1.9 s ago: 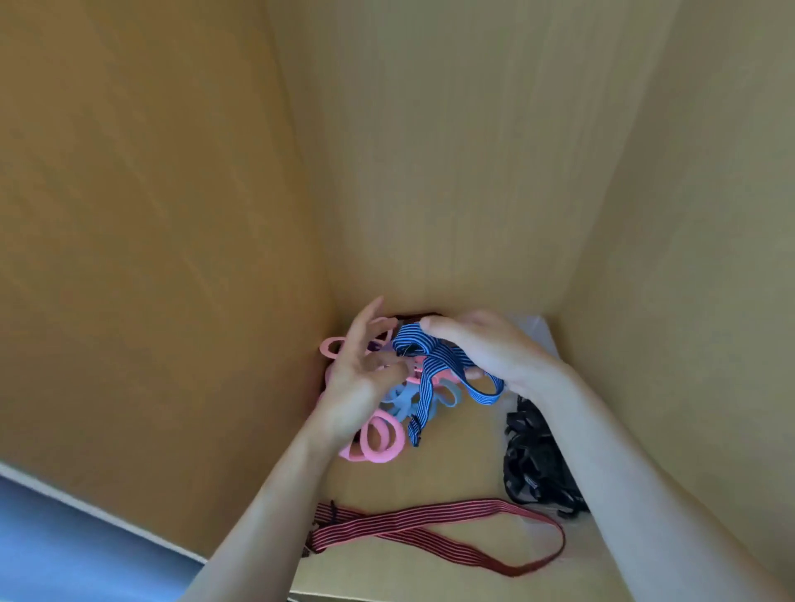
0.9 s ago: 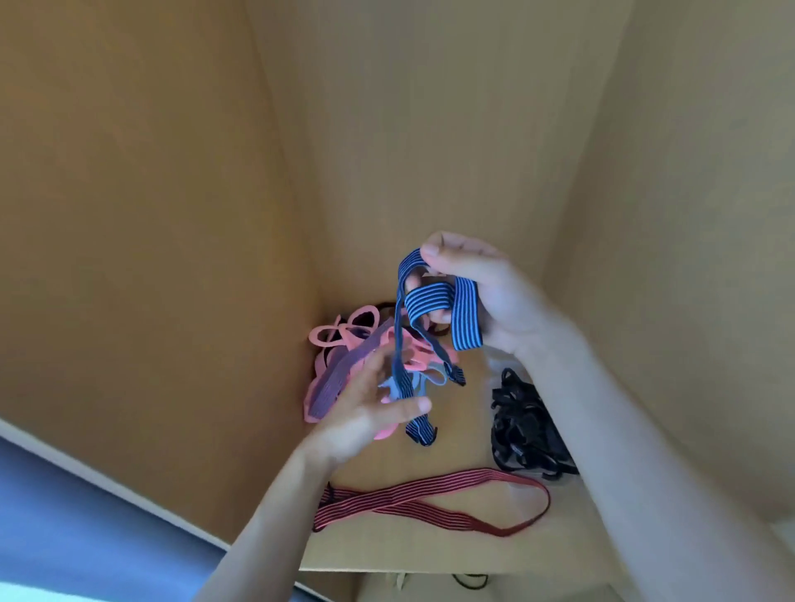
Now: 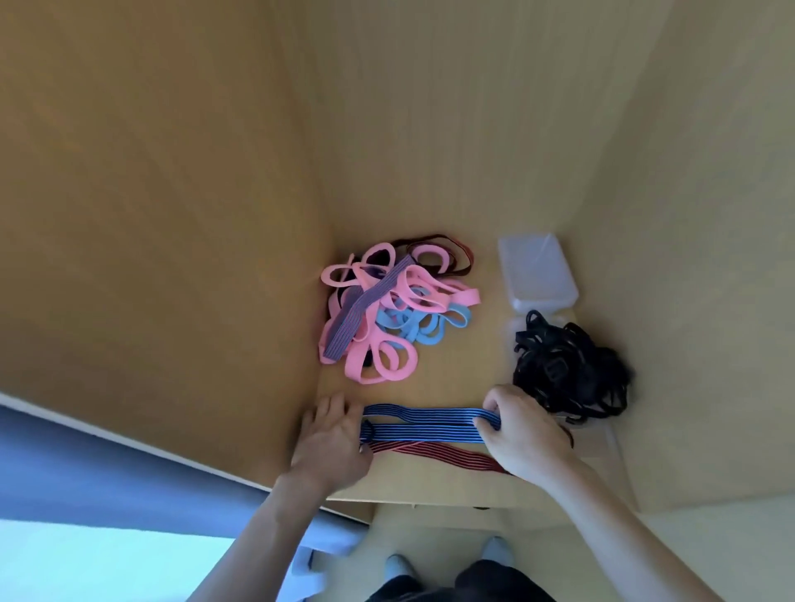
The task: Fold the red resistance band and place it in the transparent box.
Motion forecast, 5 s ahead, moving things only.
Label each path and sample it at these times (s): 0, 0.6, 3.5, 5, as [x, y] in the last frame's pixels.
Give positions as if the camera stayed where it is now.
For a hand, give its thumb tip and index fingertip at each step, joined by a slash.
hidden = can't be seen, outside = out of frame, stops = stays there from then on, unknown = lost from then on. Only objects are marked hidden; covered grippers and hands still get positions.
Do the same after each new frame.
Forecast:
red striped strap: [435, 248] [435, 248] [406, 249] [450, 431]
left hand: [368, 444]/[360, 410] [380, 381]/[380, 348] [386, 294]/[379, 305] [354, 347]/[346, 334]
right hand: [478, 411]/[490, 415] [456, 307]/[451, 302] [475, 201]/[473, 203] [444, 388]/[438, 380]

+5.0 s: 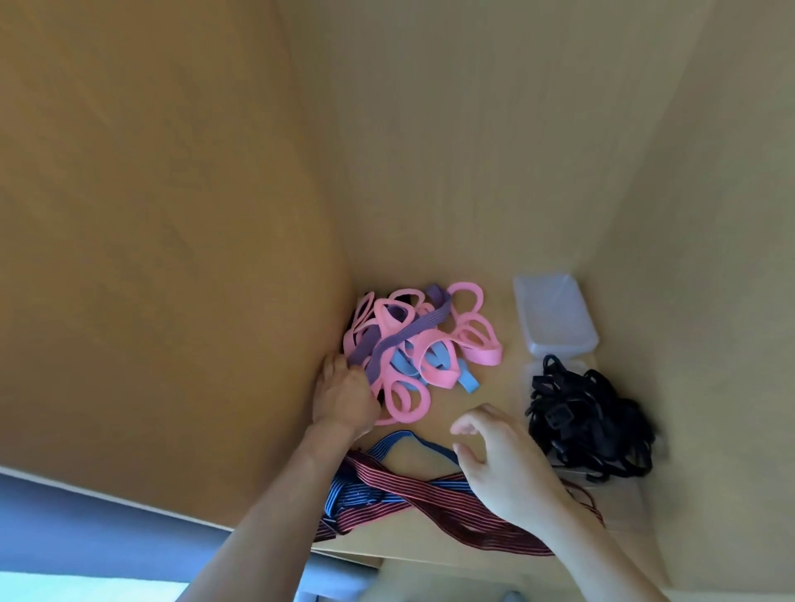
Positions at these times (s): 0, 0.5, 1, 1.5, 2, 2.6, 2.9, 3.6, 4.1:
purple striped strap: [400, 335] [401, 282] [425, 160] [492, 79] [466, 200] [445, 304] [436, 436] [438, 479] [422, 473]
left hand: [365, 390]/[357, 375] [374, 285]/[383, 266] [382, 159]/[424, 125] [386, 203]/[407, 219] [469, 135]/[500, 58] [319, 277]/[331, 246] [324, 427]/[347, 389] [366, 470]/[372, 412] [397, 479]/[377, 459]
right hand: [458, 442]/[451, 432] [442, 371]/[444, 359] [431, 225]/[424, 226] [498, 99]/[492, 93] [395, 320]/[397, 297] [524, 368]/[543, 387] [519, 439]/[516, 432] [485, 491]/[482, 453] [451, 524]/[463, 465]

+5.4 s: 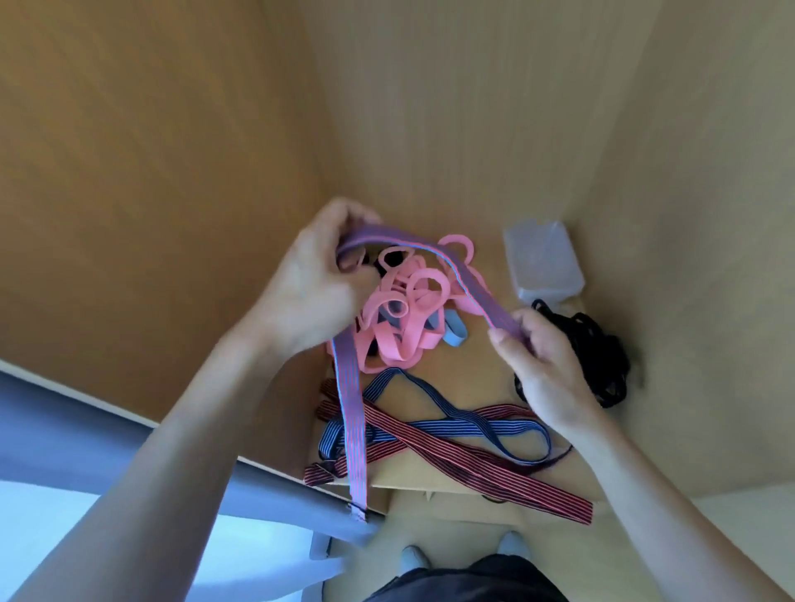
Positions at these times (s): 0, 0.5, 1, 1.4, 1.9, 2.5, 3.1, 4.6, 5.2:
purple striped strap: [404, 242] [402, 264] [431, 360] [413, 402] [441, 409] stops
black strap with hook: [383, 263] [383, 263] [383, 263] [383, 263] [383, 263] [354, 269] [358, 267] outside outside
right hand: [492, 332]/[494, 340] [405, 385]/[427, 391] [508, 384]/[528, 398] [464, 413]/[476, 398] [439, 354]/[441, 338] [380, 273]/[379, 278] [375, 265]/[374, 264] outside outside

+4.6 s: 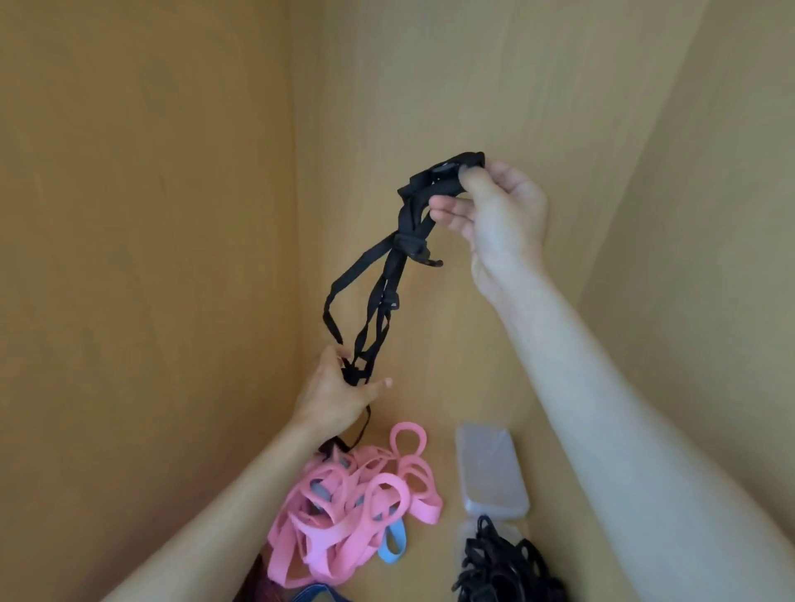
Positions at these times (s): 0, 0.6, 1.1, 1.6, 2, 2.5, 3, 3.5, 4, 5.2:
black strap with hook: [400, 254] [398, 223] [402, 293] [398, 337] [387, 351] [394, 362] [396, 363] [411, 334] [401, 370] [432, 430]
left hand: [388, 375]/[353, 355] [352, 193]/[364, 199] [377, 271]/[407, 260] [367, 316]/[379, 293] [366, 313]/[381, 301] [395, 324]/[415, 319] [364, 356]/[373, 348] [393, 440]/[391, 416] [380, 448]/[371, 424] [358, 534]/[354, 452]
right hand: [461, 177]/[460, 172] [481, 227]/[485, 222] [394, 313]/[405, 276] [389, 359]/[390, 354] [405, 374]/[383, 355] [378, 381]/[369, 357] [383, 374]/[396, 379] [401, 323]/[404, 329] [385, 364]/[385, 364] [421, 437]/[433, 439]

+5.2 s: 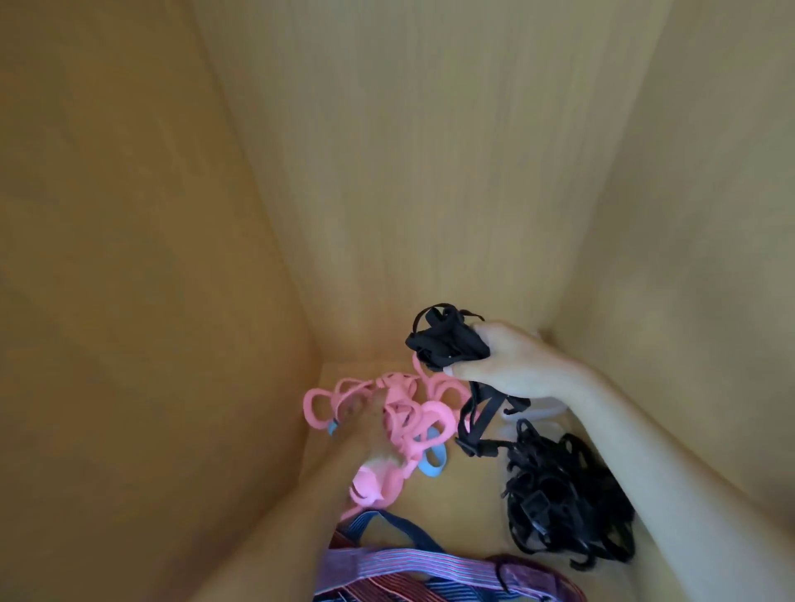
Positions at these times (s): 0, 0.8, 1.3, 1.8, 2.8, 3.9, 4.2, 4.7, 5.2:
bunch of pink and light blue loop bands: [391, 428] [380, 400] [373, 402] [385, 391] [395, 405] [389, 402] [389, 402] [384, 399] [377, 403]
black strap with hook: [457, 357] [453, 355] [453, 365] [461, 376] [565, 367] [557, 472] [552, 472] [573, 492] [573, 492]
left hand: [401, 461]/[380, 385] [366, 403]/[375, 367] [398, 467]/[375, 375] [370, 415]/[378, 355] [469, 426]/[463, 364] [547, 513]/[555, 435] [514, 499]/[522, 430] [446, 427]/[454, 425] [350, 369]/[347, 377]
right hand: [446, 366]/[460, 365] [443, 364]/[458, 361] [444, 375]/[458, 371] [454, 387]/[471, 384] [562, 371]/[574, 362] [545, 496]/[573, 440] [545, 496]/[577, 445] [519, 492]/[550, 421] [502, 485]/[515, 434]

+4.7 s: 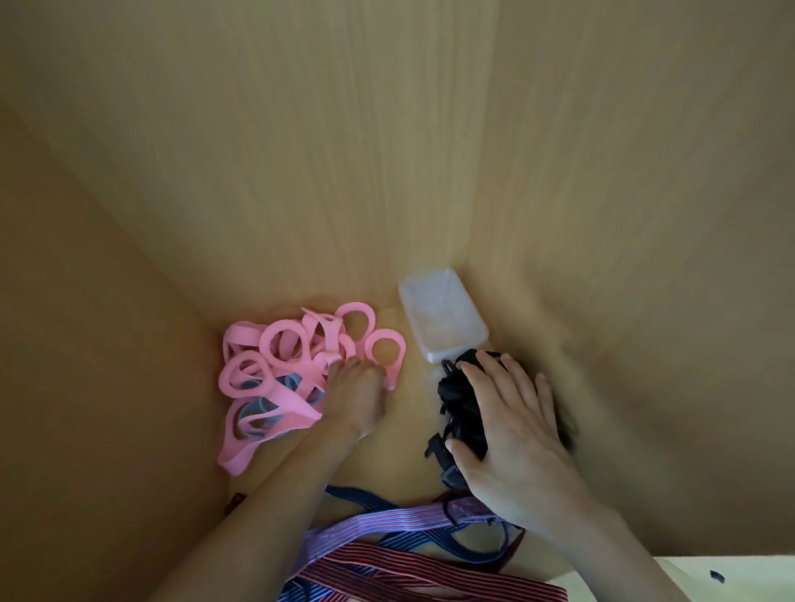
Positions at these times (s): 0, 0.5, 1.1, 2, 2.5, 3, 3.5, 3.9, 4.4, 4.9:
blue striped strap: [404, 539] [404, 539] [404, 539] [404, 539] [404, 539] [355, 554] [355, 560] [329, 525] [305, 568] [319, 571]
red striped strap: [379, 565] [379, 565] [379, 565] [379, 565] [379, 565] [359, 588] [353, 582] [325, 554] [320, 576] [296, 577]
red striped strap: [404, 576] [404, 576] [404, 576] [404, 576] [404, 576] [374, 573] [366, 560] [346, 532] [334, 565] [308, 568]
purple striped strap: [391, 521] [391, 521] [391, 521] [391, 521] [391, 521] [353, 589] [346, 581] [313, 557] [298, 557] [294, 584]
bunch of pink and light blue loop bands: [298, 376] [294, 380] [298, 376] [303, 360] [295, 371] stops
left hand: [375, 385]/[383, 381] [256, 352]/[257, 361] [340, 426]/[307, 347] [339, 389]/[307, 321] outside/[371, 486] [340, 583]/[331, 527] [321, 567]/[315, 536] [297, 529]/[284, 519] [311, 495]/[300, 471] [345, 525]/[264, 451]
right hand: [447, 435]/[466, 358] [429, 433]/[436, 379] [400, 451]/[399, 401] [422, 496]/[415, 443] outside/[377, 499] [405, 572]/[401, 531] [398, 543]/[392, 518] [359, 524]/[374, 498] [329, 468]/[336, 470] [305, 490]/[300, 481]

